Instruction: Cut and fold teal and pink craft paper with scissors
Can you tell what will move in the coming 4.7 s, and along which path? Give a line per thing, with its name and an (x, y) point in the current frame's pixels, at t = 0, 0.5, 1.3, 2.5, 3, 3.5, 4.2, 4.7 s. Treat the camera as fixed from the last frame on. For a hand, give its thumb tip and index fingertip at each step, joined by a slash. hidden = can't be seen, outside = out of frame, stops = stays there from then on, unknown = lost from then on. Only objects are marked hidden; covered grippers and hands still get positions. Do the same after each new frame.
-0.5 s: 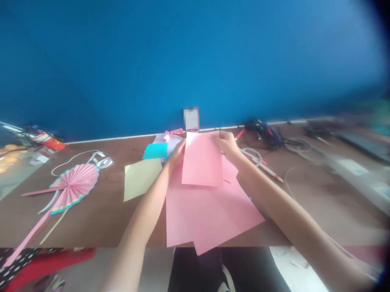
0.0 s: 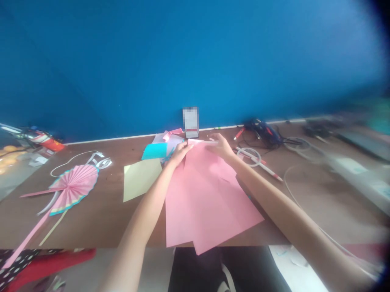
small pink paper sheet: (202, 159) (206, 166) (196, 174) (194, 179) (192, 174) (193, 183) (191, 181) (189, 178)
left hand: (193, 146)/(195, 144) (198, 150)/(200, 144) (200, 151)/(200, 153) (200, 155)/(203, 154) stops
right hand: (208, 147)/(211, 136) (217, 144)/(212, 136) (205, 149)/(200, 143) stops

